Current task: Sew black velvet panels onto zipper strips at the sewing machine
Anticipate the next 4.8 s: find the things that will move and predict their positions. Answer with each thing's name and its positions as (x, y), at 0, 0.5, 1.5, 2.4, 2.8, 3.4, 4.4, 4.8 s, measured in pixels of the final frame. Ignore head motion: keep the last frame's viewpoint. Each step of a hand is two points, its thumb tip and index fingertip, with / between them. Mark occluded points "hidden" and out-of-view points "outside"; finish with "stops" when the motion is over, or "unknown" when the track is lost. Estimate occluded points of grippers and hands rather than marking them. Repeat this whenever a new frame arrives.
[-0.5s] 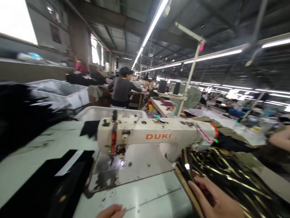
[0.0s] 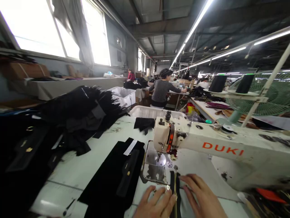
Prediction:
black velvet panel with white label and leather tab: (116, 178) (116, 177) (131, 179) stops
black zipper strip with gold teeth: (175, 193) (162, 186) (162, 187) (161, 186) (161, 184) stops
left hand: (169, 209)/(174, 197) (139, 152)/(142, 142) (151, 191)/(161, 173) stops
right hand: (186, 190)/(178, 185) (165, 178)/(160, 173) (164, 186)/(159, 178) (165, 187)/(160, 178) (165, 185)/(159, 175) stops

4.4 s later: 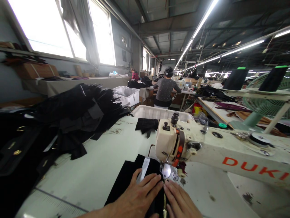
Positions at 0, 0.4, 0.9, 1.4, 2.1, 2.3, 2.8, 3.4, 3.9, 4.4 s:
black velvet panel with white label and leather tab: (131, 189) (131, 189) (131, 189) (133, 183) (133, 178) (134, 177) (136, 174) (129, 196) (135, 182) (132, 187)
black zipper strip with gold teeth: (164, 200) (164, 200) (164, 199) (164, 194) (164, 191) (164, 191) (165, 192) (180, 188) (199, 183) (200, 205)
left hand: (153, 213)/(164, 185) (153, 212)/(164, 184) (154, 214)/(165, 184) (155, 207)/(165, 179) (153, 199)/(165, 174) (153, 199)/(166, 175) (155, 195)/(164, 173) outside (144, 187)/(144, 201) outside/(153, 204)
right hand: (169, 201)/(163, 187) (169, 201)/(163, 187) (169, 201)/(163, 187) (168, 192)/(163, 179) (167, 188)/(163, 174) stops

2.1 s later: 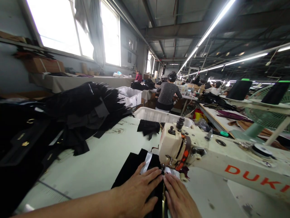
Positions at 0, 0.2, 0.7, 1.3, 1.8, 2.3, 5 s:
black velvet panel with white label and leather tab: (135, 179) (135, 178) (137, 176) (130, 197) (139, 183) (135, 187) (137, 178)
black zipper strip with gold teeth: (164, 195) (164, 196) (165, 196) (181, 193) (201, 189) (200, 212) (166, 194)
left hand: (153, 202)/(166, 178) (154, 202)/(167, 179) (155, 199)/(165, 177) outside (148, 188)/(147, 203) outside/(154, 206) outside

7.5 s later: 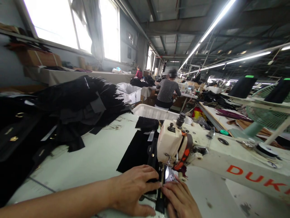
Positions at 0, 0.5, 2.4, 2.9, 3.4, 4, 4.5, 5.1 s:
black velvet panel with white label and leather tab: (140, 155) (141, 149) hidden hidden (199, 214) (199, 209) (198, 206) (196, 200)
black zipper strip with gold teeth: (162, 180) (162, 173) hidden hidden (161, 207) (163, 204) (162, 197) (162, 194)
plain black velvet panel with flap: hidden hidden (69, 89) (70, 120) (98, 161) (125, 199) (130, 196) (132, 189)
left hand: outside/(164, 188) (157, 207)/(164, 176) (69, 83)/(68, 80) (70, 108)/(81, 108) unknown
right hand: (174, 198)/(161, 189) (173, 195)/(162, 179) unknown

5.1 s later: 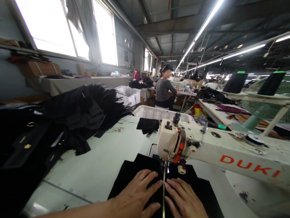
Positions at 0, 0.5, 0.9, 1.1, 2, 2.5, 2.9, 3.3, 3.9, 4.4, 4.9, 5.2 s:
black velvet panel with white label and leather tab: (195, 190) (194, 188) (194, 187) (193, 187) (193, 186) (194, 187) (195, 188) (196, 190) (196, 190) (195, 188) (195, 185) (194, 181)
plain black velvet panel with flap: (137, 185) (137, 183) (137, 183) (137, 182) (137, 181) (138, 179) (138, 179) (139, 181) (139, 180) (138, 180) (139, 178) (140, 173)
left hand: (155, 212)/(163, 186) (155, 208)/(166, 184) (155, 208)/(163, 186) (153, 198)/(163, 186) (155, 207)/(163, 184) (156, 206)/(167, 183) (158, 211)/(168, 182) outside/(166, 180) (160, 209)/(169, 183) (161, 200)/(166, 183) (161, 205)/(167, 180) (162, 198)/(167, 172)
right hand: (168, 195)/(164, 184) (168, 196)/(164, 186) (168, 201)/(164, 188) (167, 204)/(164, 188) (168, 200)/(164, 186) (169, 197)/(164, 187) (169, 196)/(165, 185) (170, 195)/(163, 184) (170, 198)/(164, 186) (170, 197)/(164, 187) (169, 190)/(164, 176) (171, 181)/(165, 171)

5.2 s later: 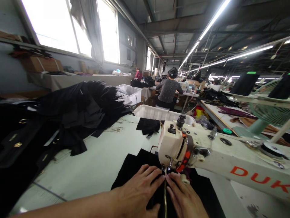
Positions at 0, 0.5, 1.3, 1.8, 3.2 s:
black velvet panel with white label and leather tab: (198, 191) (197, 190) outside outside outside
black zipper strip with gold teeth: (165, 191) (164, 191) (165, 217) outside outside
plain black velvet panel with flap: (138, 179) (137, 179) (130, 201) (129, 217) (128, 214)
left hand: (162, 209)/(168, 178) (162, 207)/(167, 178) outside/(153, 217) outside outside
right hand: (172, 190)/(166, 177) (169, 192)/(166, 179) outside outside outside

